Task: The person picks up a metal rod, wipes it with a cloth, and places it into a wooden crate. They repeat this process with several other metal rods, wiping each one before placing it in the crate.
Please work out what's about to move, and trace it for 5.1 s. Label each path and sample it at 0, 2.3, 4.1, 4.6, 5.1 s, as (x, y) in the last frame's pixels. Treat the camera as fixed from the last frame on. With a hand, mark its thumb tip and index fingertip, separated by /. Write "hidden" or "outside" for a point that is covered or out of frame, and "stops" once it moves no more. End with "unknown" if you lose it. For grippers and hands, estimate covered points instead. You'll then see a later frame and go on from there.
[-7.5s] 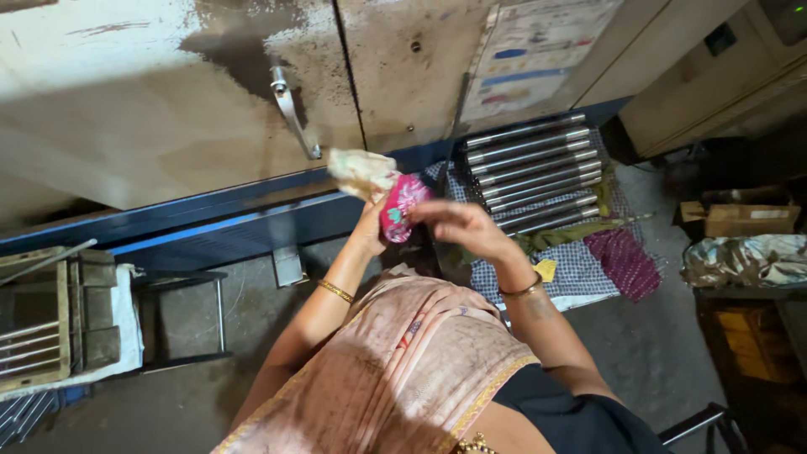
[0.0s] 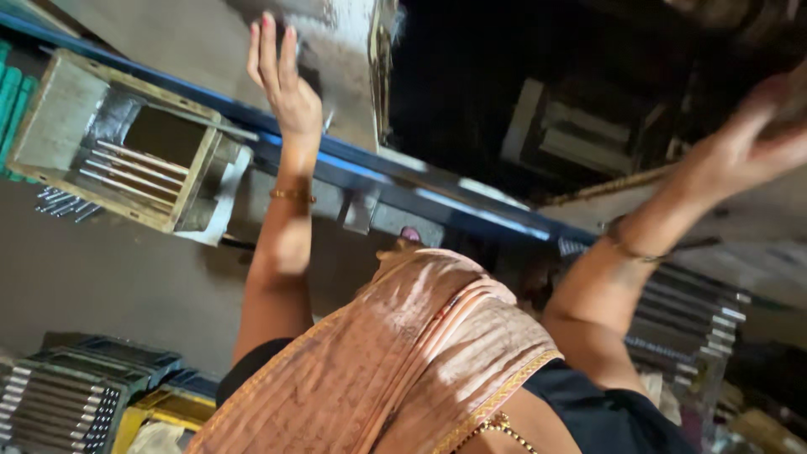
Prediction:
shiny steel rod: hidden (508, 144) (662, 417) (640, 424) (653, 423)
sliding machine door with handle: (240, 57) (265, 111) hidden (272, 69) (272, 69)
left hand: (286, 64)/(291, 27) (289, 81)/(281, 64) unknown
right hand: (756, 73)/(791, 46) (519, 113)/(494, 131) (643, 384)/(636, 384) (637, 394)/(626, 389) (642, 385)/(623, 375)

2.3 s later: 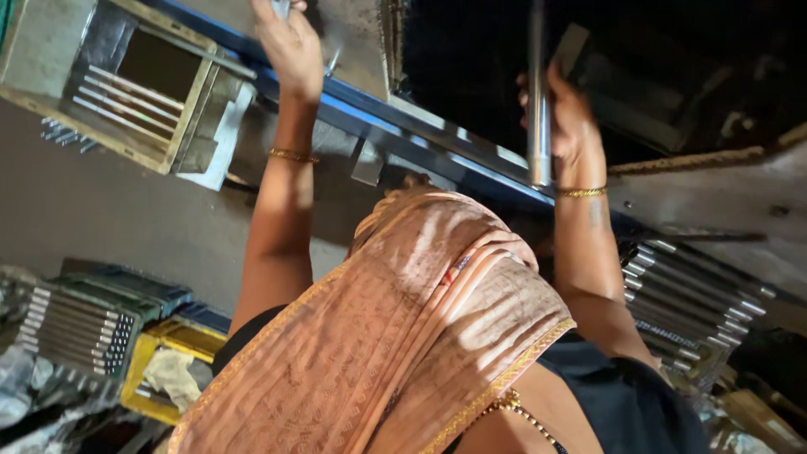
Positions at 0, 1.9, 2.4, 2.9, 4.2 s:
shiny steel rod: (538, 95) (655, 394) (631, 397) (644, 398) (624, 391)
sliding machine door with handle: (271, 38) hidden outside stops
right hand: (556, 58)/(524, 78) (641, 359)/(634, 358) (633, 367)/(623, 361) (639, 359)/(622, 347) (671, 359)/(652, 360)

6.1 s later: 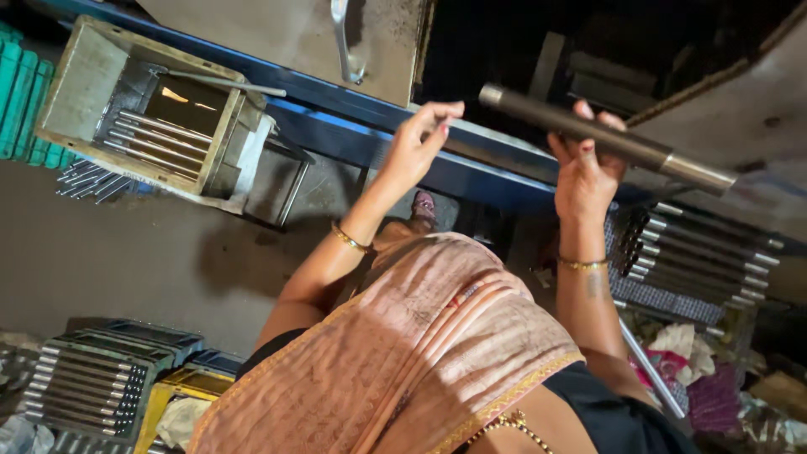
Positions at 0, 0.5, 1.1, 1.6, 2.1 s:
dark metal rod with bright ends: (605, 137) outside outside outside outside
left hand: (446, 127)/(458, 113) outside outside outside outside
right hand: (585, 140)/(605, 117) outside outside outside outside

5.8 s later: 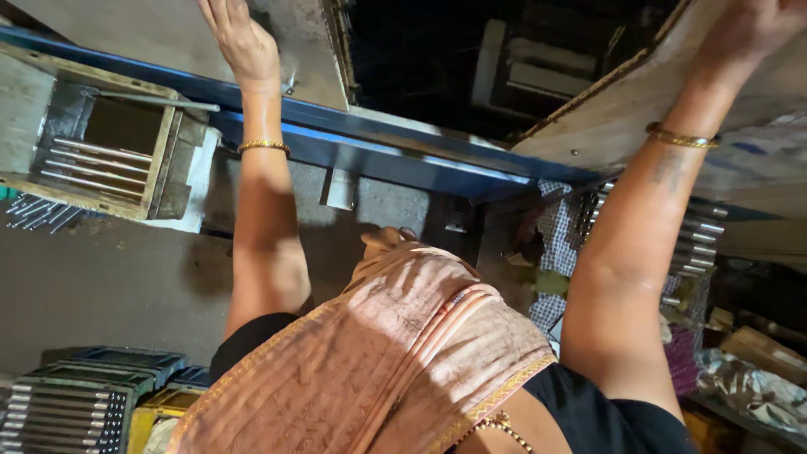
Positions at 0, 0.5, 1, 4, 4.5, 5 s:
sliding machine door with handle: (195, 38) (195, 38) (195, 38) outside outside (209, 17)

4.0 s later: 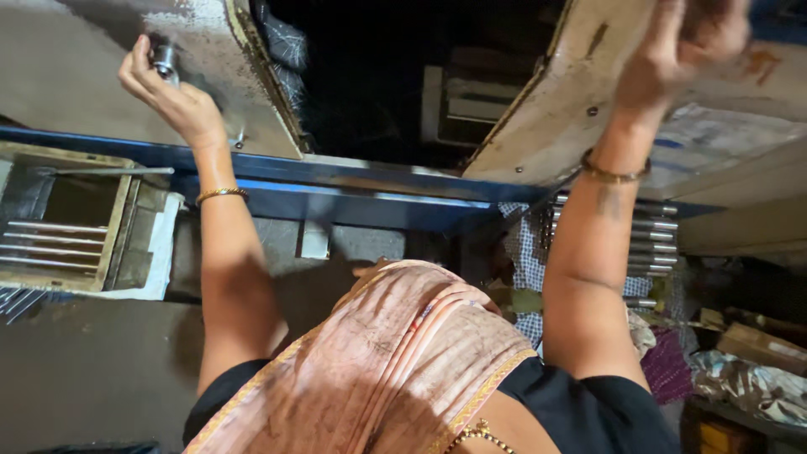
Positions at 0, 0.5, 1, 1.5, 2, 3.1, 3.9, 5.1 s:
pink and cream cloth: (641, 335) (641, 335) (641, 335) (641, 335) (641, 335) (641, 335) (641, 335) (754, 352)
sliding machine door with handle: (132, 76) (137, 66) (164, 97) (213, 88) (283, 83) (301, 100) stops
left hand: (172, 81)/(141, 37) (178, 76)/(149, 42) (220, 76)/(193, 43) (308, 103)/(287, 73) (409, 131)/(409, 96) (431, 163)/(432, 128) (424, 321)/(436, 307) (543, 310)/(554, 299)
right hand: outside outside (716, 5)/outside (574, 50)/(603, 19) (565, 77)/(597, 35) (497, 160)/(528, 134) (551, 330)/(571, 321) (790, 333)/outside

